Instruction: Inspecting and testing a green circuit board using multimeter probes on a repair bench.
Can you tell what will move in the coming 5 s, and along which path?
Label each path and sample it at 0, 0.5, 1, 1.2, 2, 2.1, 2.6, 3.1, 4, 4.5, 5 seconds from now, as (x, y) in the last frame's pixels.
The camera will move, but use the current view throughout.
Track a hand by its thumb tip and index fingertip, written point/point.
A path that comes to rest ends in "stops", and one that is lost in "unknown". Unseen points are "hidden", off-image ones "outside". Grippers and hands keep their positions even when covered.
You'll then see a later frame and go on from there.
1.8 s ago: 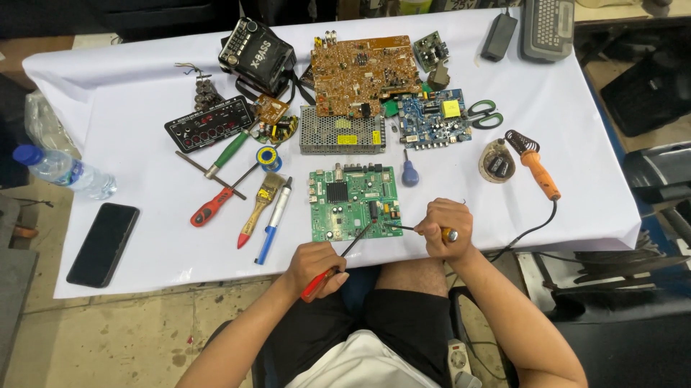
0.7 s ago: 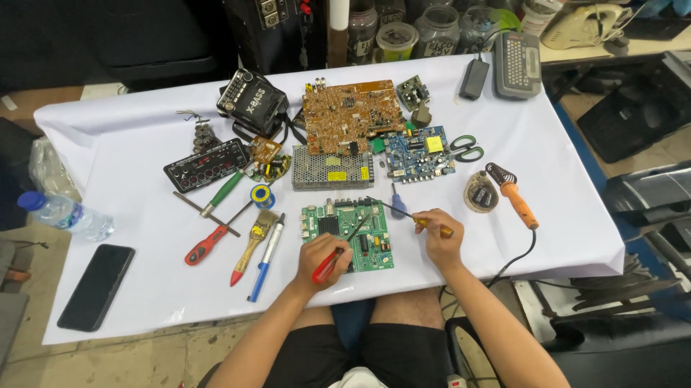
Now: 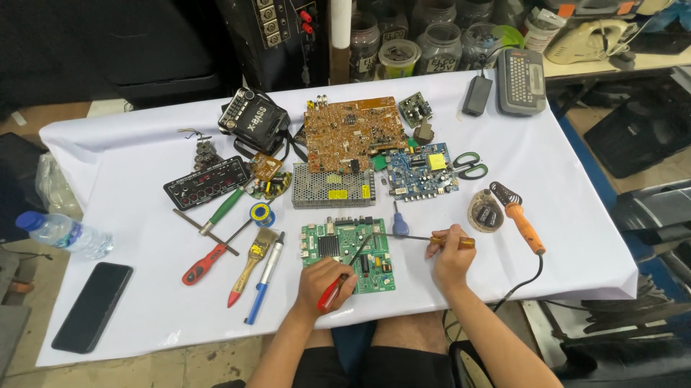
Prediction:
right hand: (456, 226)/(432, 238) (440, 228)/(425, 237) (443, 231)/(426, 239) (442, 232)/(426, 240) (465, 228)/(441, 239) (465, 227)/(441, 240) (462, 226)/(440, 239) (465, 226)/(440, 238) (465, 225)/(440, 237) (469, 227)/(441, 236) (470, 227)/(443, 236)

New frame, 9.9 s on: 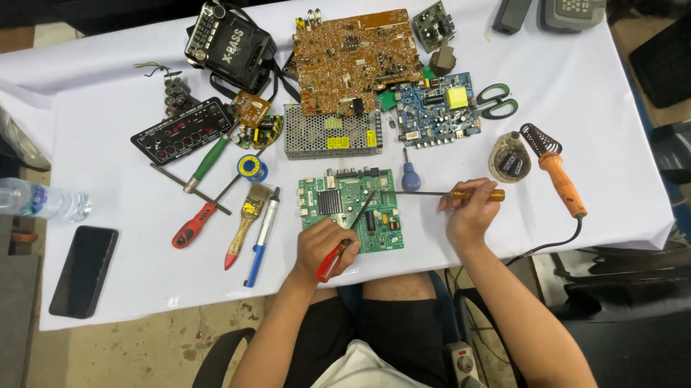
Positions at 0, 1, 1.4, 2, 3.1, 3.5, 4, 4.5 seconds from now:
right hand: (497, 184)/(459, 190) (495, 183)/(458, 190) (495, 184)/(458, 191) (497, 185)/(460, 191) (493, 185)/(457, 190) (474, 191)/(446, 193) (475, 190)/(446, 193) (484, 185)/(454, 189)

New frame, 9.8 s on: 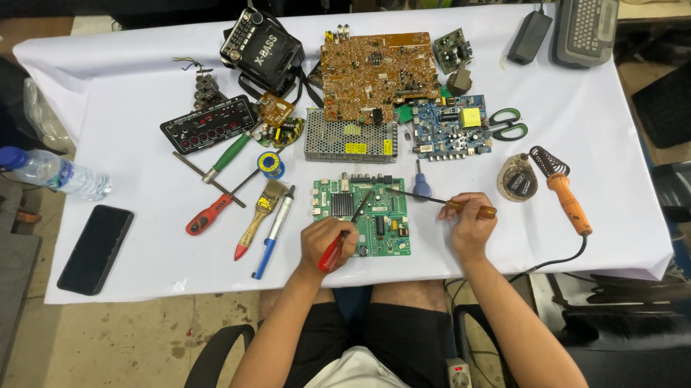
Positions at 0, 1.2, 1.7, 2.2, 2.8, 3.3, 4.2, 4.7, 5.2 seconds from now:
left hand: (357, 232)/(354, 236) (358, 234)/(354, 237) (358, 234)/(355, 237) (358, 235)/(354, 238) (353, 235)/(352, 238) (356, 239)/(353, 240) (350, 228)/(350, 235) (346, 220)/(349, 228) (346, 221)/(349, 228)

